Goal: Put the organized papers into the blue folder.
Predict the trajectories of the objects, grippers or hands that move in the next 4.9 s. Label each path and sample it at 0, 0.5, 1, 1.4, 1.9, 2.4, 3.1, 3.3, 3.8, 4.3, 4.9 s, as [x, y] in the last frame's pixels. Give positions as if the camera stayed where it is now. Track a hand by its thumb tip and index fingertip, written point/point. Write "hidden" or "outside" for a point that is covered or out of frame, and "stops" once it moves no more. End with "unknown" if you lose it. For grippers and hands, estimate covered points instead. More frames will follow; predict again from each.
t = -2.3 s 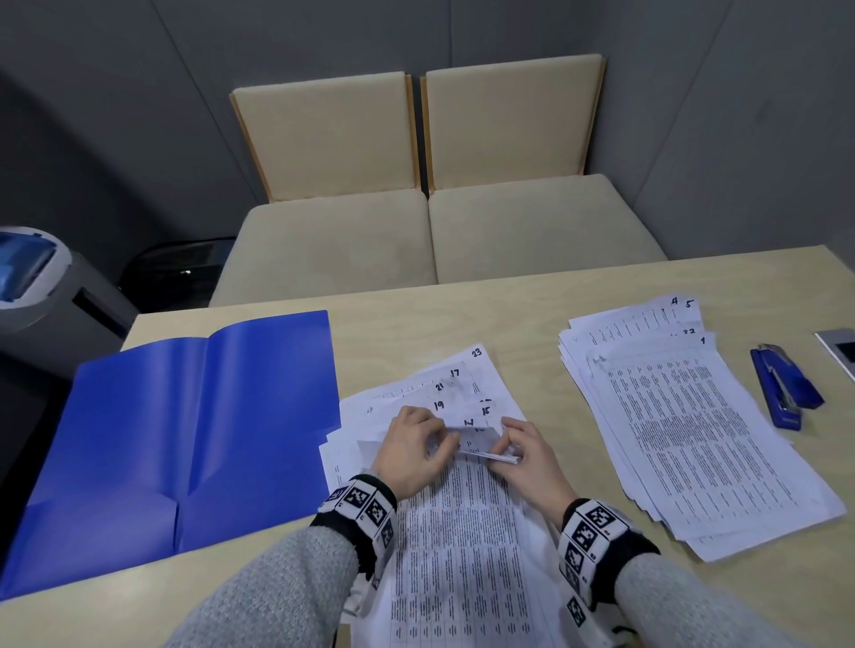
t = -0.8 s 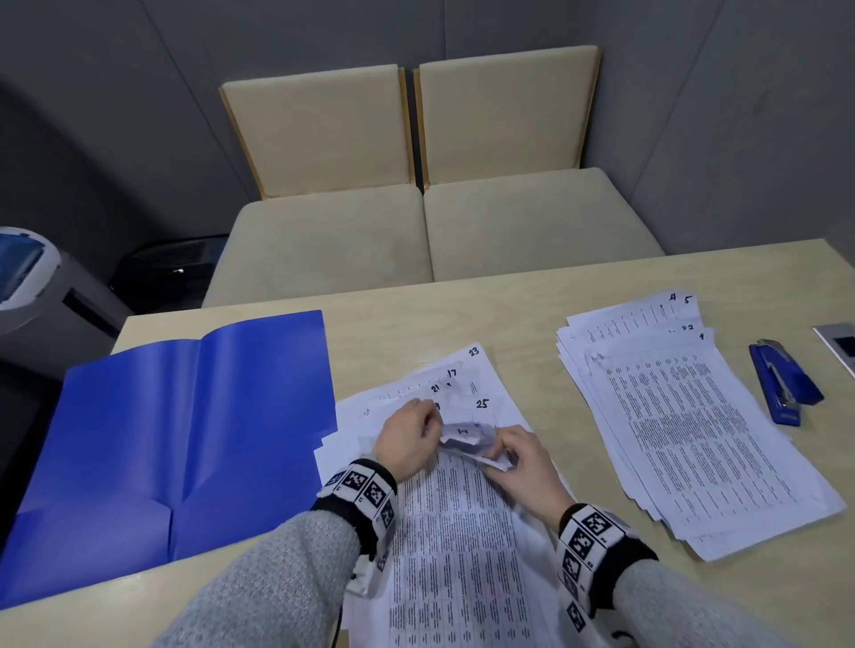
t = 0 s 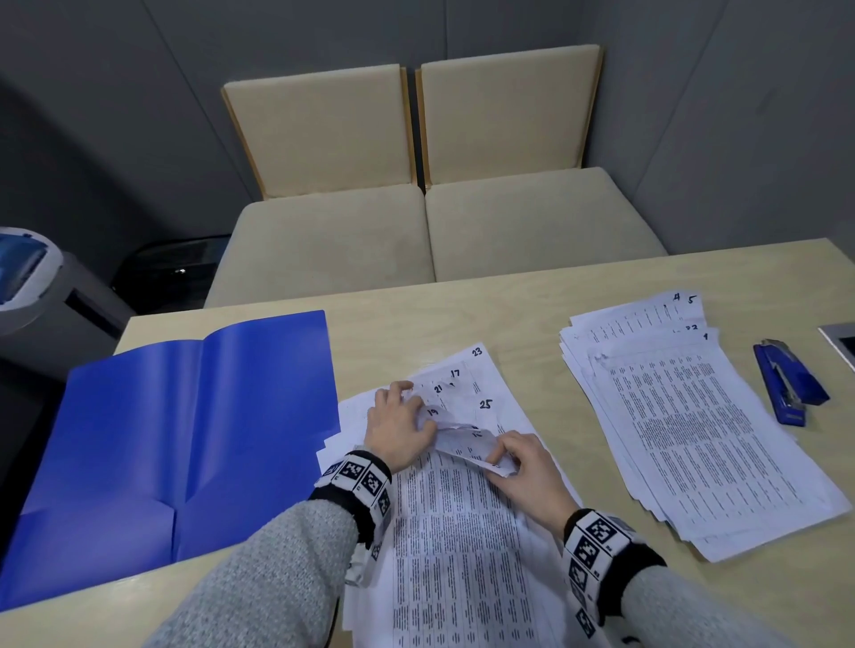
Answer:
stack of printed pages topped by page 11: [458, 548] [458, 547] [455, 533] [453, 538] [451, 551] [461, 545] [474, 556] stops
printed sheet numbered 13: hidden [436, 392] [442, 387] [420, 368] [338, 258] [403, 437] hidden hidden hidden hidden hidden
left hand: [431, 416]/[421, 412] [430, 419]/[430, 418] [434, 384]/[425, 398] [385, 347]/[389, 343] [181, 187]/[205, 187] [422, 375]/[420, 389] [444, 429]/[452, 424] [447, 434]/[451, 432] [452, 442]/[454, 440] [450, 447]/[451, 445] [455, 452]/[450, 449]
right hand: [483, 473]/[492, 468] [480, 471]/[490, 466] [484, 445]/[487, 441] [485, 443]/[492, 433] [491, 465]/[491, 461] [475, 442]/[473, 437] [519, 480]/[499, 470] [505, 479]/[494, 466] [494, 476]/[498, 463] [512, 479]/[499, 467] [492, 473]/[501, 466]

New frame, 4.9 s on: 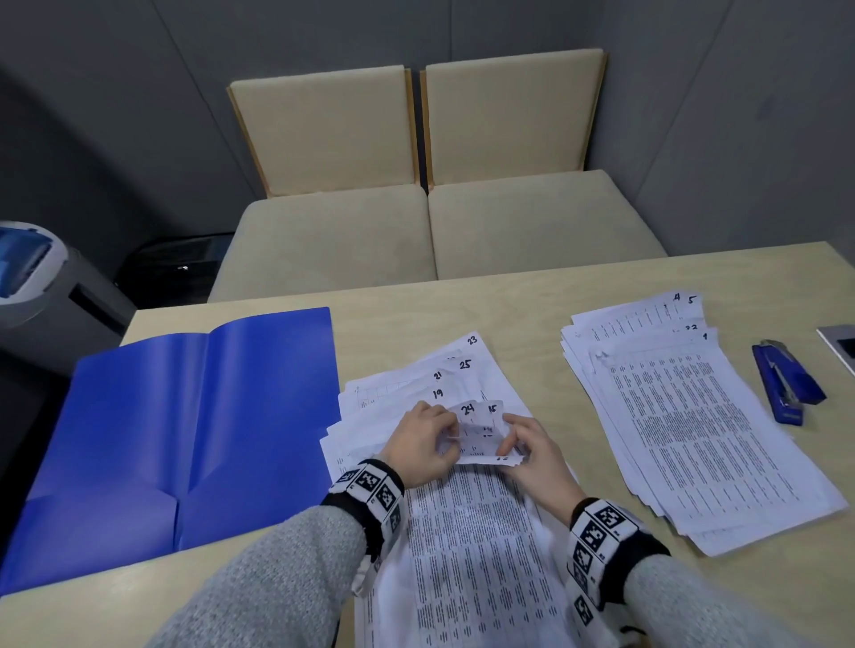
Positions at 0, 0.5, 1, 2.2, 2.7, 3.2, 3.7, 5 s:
stack of printed pages topped by page 11: [473, 550] [473, 550] [471, 549] [472, 542] [475, 539] [464, 551] [461, 535] [483, 547]
printed sheet numbered 14: hidden [477, 436] [476, 435] [430, 360] [363, 321] [381, 292] [428, 393] hidden
left hand: [457, 445]/[453, 443] [456, 445]/[451, 446] [457, 437]/[453, 437] [384, 314]/[393, 307] [285, 250]/[269, 285] [277, 242]/[294, 252] [392, 387]/[381, 383] [481, 468]/[477, 457]
right hand: [493, 466]/[502, 459] [491, 468]/[502, 460] [492, 462]/[502, 462] [498, 458]/[509, 456] [516, 442]/[502, 442] [507, 451]/[520, 465] [495, 440]/[495, 424] [509, 473]/[504, 451]

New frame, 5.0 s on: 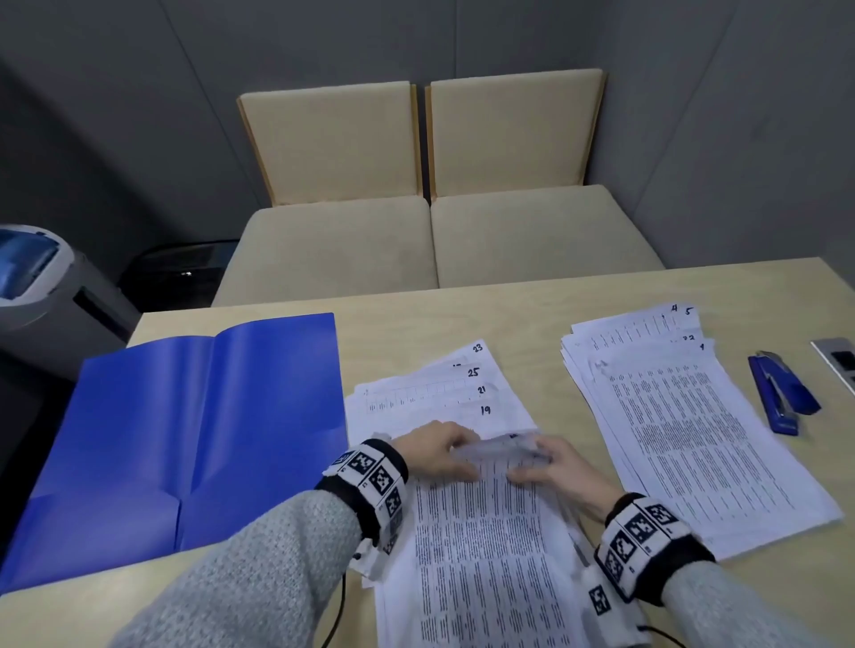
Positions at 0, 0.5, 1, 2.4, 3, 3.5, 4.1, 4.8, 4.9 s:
stack of printed pages topped by page 11: [484, 550] [486, 571] [484, 547] [491, 546] [485, 542] [486, 547] [485, 545] [480, 529] [480, 527]
left hand: [482, 472]/[478, 461] [451, 468]/[448, 446] [395, 416]/[383, 426] [421, 425]/[417, 423] [426, 428]/[432, 425] [436, 437]/[445, 439] [437, 439]/[444, 445] [445, 396]/[417, 366] [429, 376]/[408, 373]
right hand: [510, 477]/[505, 455] [518, 506]/[504, 497] [504, 458]/[509, 456] [511, 464]/[512, 458] [506, 466]/[508, 457] [505, 472]/[507, 458] [507, 473]/[508, 460] [499, 461]/[504, 453] [500, 461]/[505, 454]

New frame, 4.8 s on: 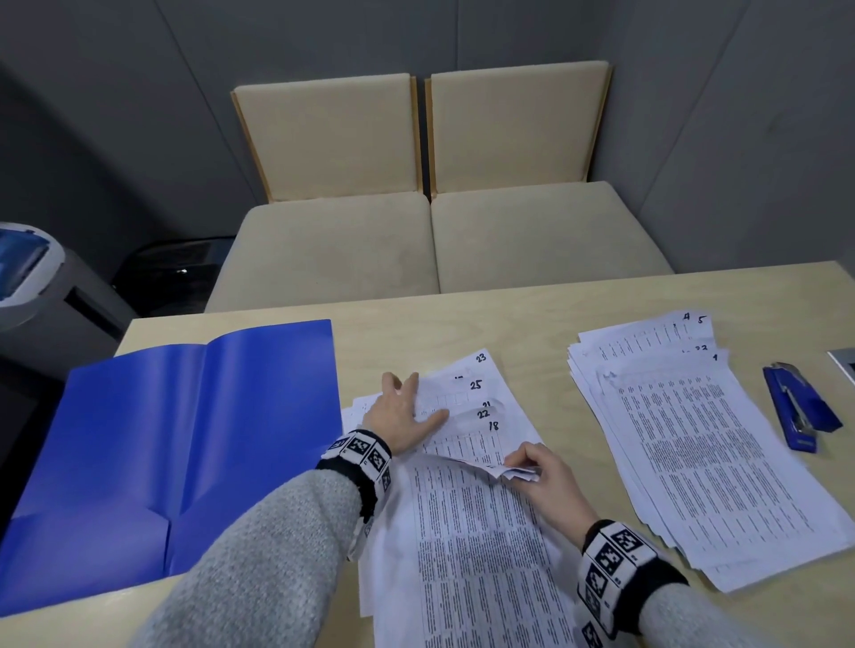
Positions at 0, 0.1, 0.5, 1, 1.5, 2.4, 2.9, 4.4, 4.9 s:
stack of printed pages topped by page 11: [484, 554] [484, 552] [484, 549] [484, 554] [483, 558] [483, 573] [476, 567] stops
printed sheet numbered 17: hidden hidden [451, 393] [436, 375] [395, 323] [460, 451] [468, 456] hidden hidden
left hand: [447, 411]/[417, 378] [430, 390]/[408, 385] [421, 406]/[414, 410] [423, 397]/[414, 390] [328, 280]/[335, 270] [446, 438]/[438, 453] [443, 443]/[441, 435] [441, 441]/[437, 434] [430, 434]/[428, 438]

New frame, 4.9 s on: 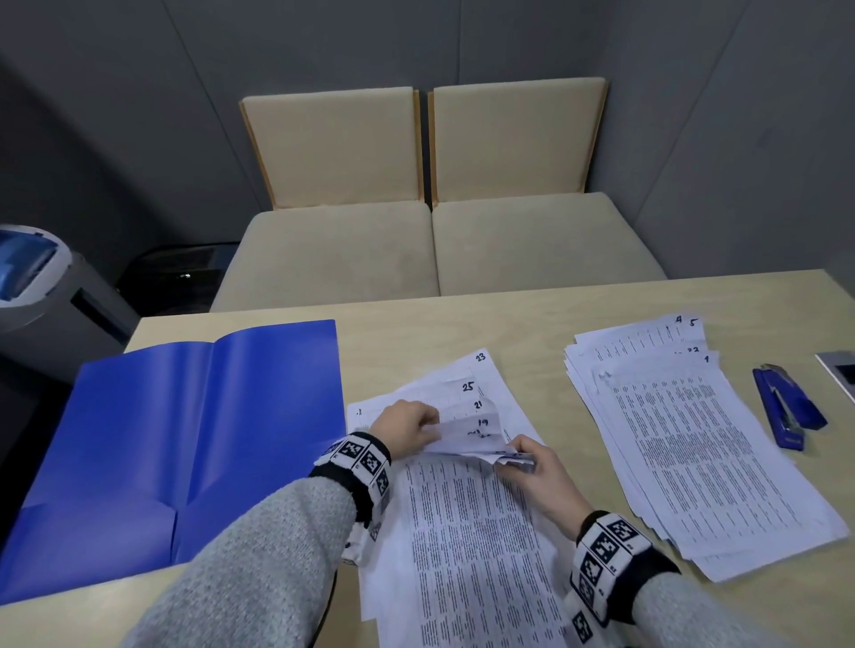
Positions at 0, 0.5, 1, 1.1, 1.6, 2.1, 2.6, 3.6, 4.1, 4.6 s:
printed sheet numbered 19: [461, 429] [395, 281] [425, 398] [420, 404] [475, 448] [481, 453] hidden hidden hidden hidden
left hand: [431, 429]/[429, 432] [296, 271]/[304, 259] [359, 343]/[369, 340] [376, 373]/[387, 372] [456, 419]/[445, 456] [442, 433]/[438, 435] [446, 449]/[446, 444] [462, 426]/[434, 365] [465, 424]/[444, 409] [432, 386]/[424, 387]
right hand: [495, 466]/[507, 467] [501, 463]/[502, 458] [527, 457]/[527, 440] [519, 456]/[516, 444] [494, 476]/[496, 469] [502, 475]/[502, 470] [505, 476]/[511, 469] [499, 475]/[504, 467] [496, 471]/[501, 464] [504, 466]/[506, 460]

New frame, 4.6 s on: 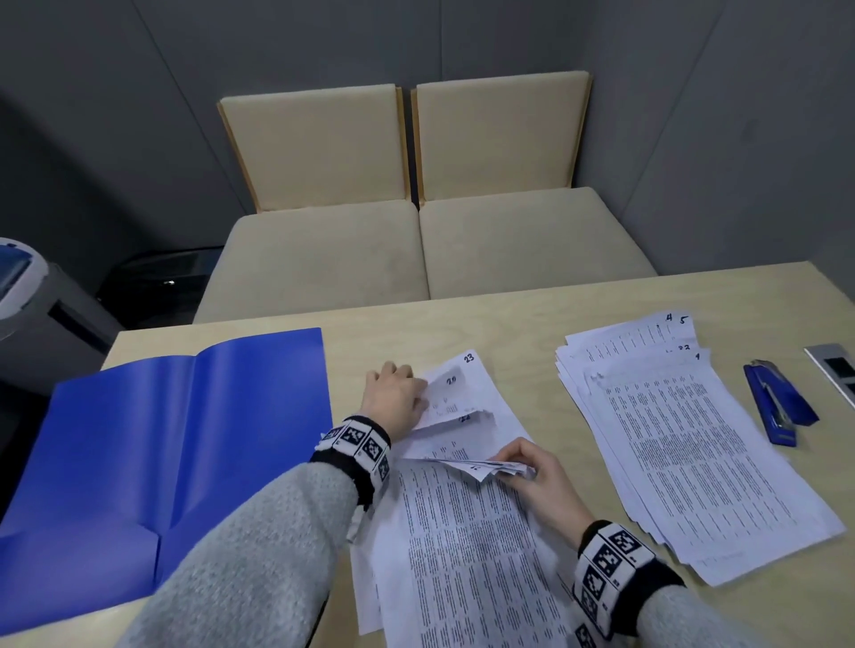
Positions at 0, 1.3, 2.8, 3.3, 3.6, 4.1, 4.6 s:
stack of printed pages topped by page 11: [476, 554] [441, 360] [467, 335] [528, 427] [533, 427] [519, 434] [595, 425]
stack of printed pages topped by page 1: [692, 448] [692, 448] [692, 448] [665, 440] [664, 440] [698, 414] [670, 431]
left hand: [422, 395]/[414, 396] [311, 323]/[340, 299] [396, 323]/[396, 305] [471, 416]/[466, 401] [475, 417]/[475, 405] [454, 428]/[463, 423] [592, 410]/[590, 399]
right hand: [497, 476]/[499, 469] [556, 280]/[563, 253] [586, 336]/[599, 325] [701, 446]/[753, 413] [699, 451]/[738, 434] [739, 420]/[733, 406] [704, 459]/[692, 453]

